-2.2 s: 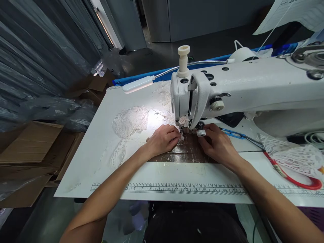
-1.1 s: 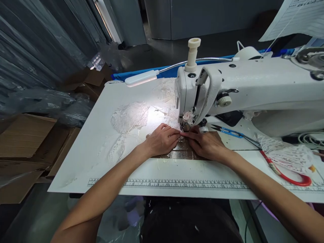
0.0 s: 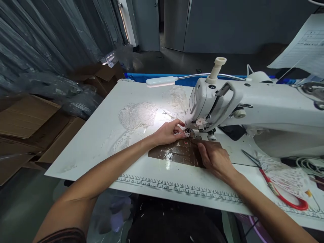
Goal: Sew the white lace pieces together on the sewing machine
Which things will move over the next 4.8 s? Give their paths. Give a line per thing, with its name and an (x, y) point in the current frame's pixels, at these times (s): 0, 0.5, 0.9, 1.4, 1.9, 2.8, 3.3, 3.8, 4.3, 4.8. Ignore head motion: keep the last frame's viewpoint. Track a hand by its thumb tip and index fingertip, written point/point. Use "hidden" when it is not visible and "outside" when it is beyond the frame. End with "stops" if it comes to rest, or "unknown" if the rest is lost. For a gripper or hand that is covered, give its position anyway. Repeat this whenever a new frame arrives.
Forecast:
white lace piece: (175, 118) (173, 117) (174, 117) (175, 125) (180, 122) (180, 122) (178, 123) (178, 122) (177, 119) (177, 116)
blue thread snips: (199, 143) (190, 135) (189, 134) (208, 140) (231, 146) stops
left hand: (186, 138)/(185, 130) (182, 135)/(184, 128) (183, 135)/(183, 126) (182, 138)/(177, 137) (185, 140)/(186, 141) (185, 140)/(183, 141) (184, 143)/(183, 144) (183, 145)/(183, 145) (183, 143)/(183, 142) (184, 143)/(183, 137)
right hand: (199, 146)/(198, 150) (189, 137)/(192, 137) (188, 136)/(191, 136) (210, 150)/(210, 150) (200, 139)/(197, 141) (193, 146)/(185, 140) (199, 144)/(191, 137) (193, 148)/(185, 141) (192, 147)/(187, 139) (195, 147)/(190, 140)

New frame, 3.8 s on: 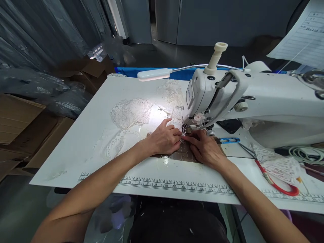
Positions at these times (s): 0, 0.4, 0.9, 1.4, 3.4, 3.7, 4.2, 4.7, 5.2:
white lace piece: (174, 118) (173, 115) (173, 112) (174, 111) stops
white lace piece: hidden hidden hidden hidden (176, 188) (174, 172) (173, 156) (173, 157) (171, 156)
left hand: (181, 142)/(181, 142) (180, 140)/(180, 139) (182, 140)/(180, 133) (181, 140)/(179, 134) (187, 184)/(186, 169) (180, 159)/(181, 156) (179, 147)/(182, 147) (181, 147)/(179, 148) (174, 137)/(172, 142)
right hand: (191, 145)/(183, 138) (190, 143)/(184, 136) (193, 143)/(187, 136) (200, 134)/(197, 137) unknown

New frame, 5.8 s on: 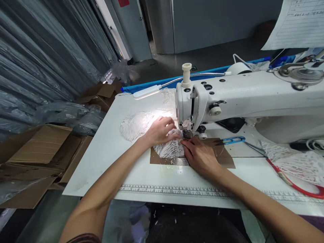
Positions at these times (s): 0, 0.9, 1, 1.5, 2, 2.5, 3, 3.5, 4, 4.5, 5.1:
white lace piece: (169, 146) (174, 141) (175, 141) (176, 143) (175, 145) (176, 143) (176, 142) (176, 142) (176, 140) (177, 145) (177, 144)
left hand: (178, 142)/(175, 137) (181, 155)/(181, 153) (183, 157)/(183, 154) (184, 163)/(181, 157) (180, 150)/(183, 138) (179, 153)/(181, 153) (180, 153)/(182, 152) (182, 153)/(184, 152) (181, 153)/(183, 152) (179, 149)/(179, 146) (181, 153)/(180, 145)
right hand: (186, 149)/(181, 144) (193, 145)/(184, 139) (192, 146)/(183, 140) (195, 144)/(186, 138) (191, 149)/(182, 143) (193, 147)/(184, 142) (193, 158)/(183, 157) (192, 158)/(183, 157) (201, 149)/(189, 146) (194, 155)/(184, 151) (195, 155)/(184, 151)

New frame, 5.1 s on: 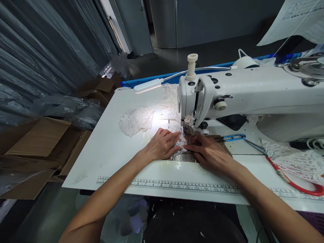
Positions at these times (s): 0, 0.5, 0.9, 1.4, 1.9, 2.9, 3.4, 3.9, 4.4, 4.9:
left hand: (181, 149)/(180, 141) (182, 149)/(182, 138) (182, 148)/(183, 136) (181, 141)/(182, 135) (182, 142)/(183, 134) (180, 142)/(184, 133) (180, 139)/(183, 133) stops

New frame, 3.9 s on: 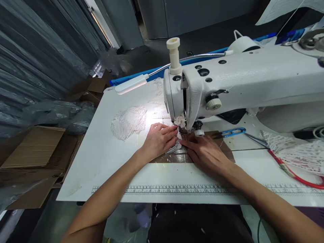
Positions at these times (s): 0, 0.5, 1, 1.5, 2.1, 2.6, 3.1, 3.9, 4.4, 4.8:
white lace piece: (173, 138) (173, 137) (173, 136) (171, 133) (170, 133) (170, 132) (171, 133) (168, 128) (166, 126) (167, 124)
left hand: (177, 139)/(179, 133) (178, 140)/(179, 134) (177, 139)/(179, 133) (177, 140)/(179, 135) (177, 142)/(180, 137) (177, 140)/(178, 138) (177, 143)/(179, 142) (173, 136)/(175, 131) (174, 137)/(177, 138) (176, 139)/(178, 139)
right hand: (190, 147)/(180, 143) (191, 148)/(182, 146) (190, 150)/(179, 144) (189, 151)/(178, 144) (189, 151)/(178, 144) (189, 150)/(178, 143) (189, 150)/(179, 144) (193, 141)/(185, 132) (193, 142)/(187, 138) (187, 149)/(180, 143)

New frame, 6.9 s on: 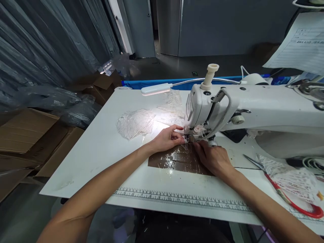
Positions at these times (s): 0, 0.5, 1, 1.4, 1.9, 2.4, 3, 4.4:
blue thread snips: (196, 142) (188, 140) (208, 154) (230, 149) stops
left hand: (185, 142)/(184, 134) (182, 140)/(183, 131) (185, 149)/(182, 140) (182, 150)/(183, 147) (182, 148)/(185, 148) (182, 148)/(182, 150) (182, 148)/(181, 150) (182, 151)/(183, 143)
right hand: (196, 144)/(199, 149) (188, 142)/(191, 144) (201, 152)/(202, 151) (205, 148)/(200, 147) (195, 150)/(187, 143) (196, 151)/(187, 143) (195, 156)/(185, 148) (198, 144)/(195, 144)

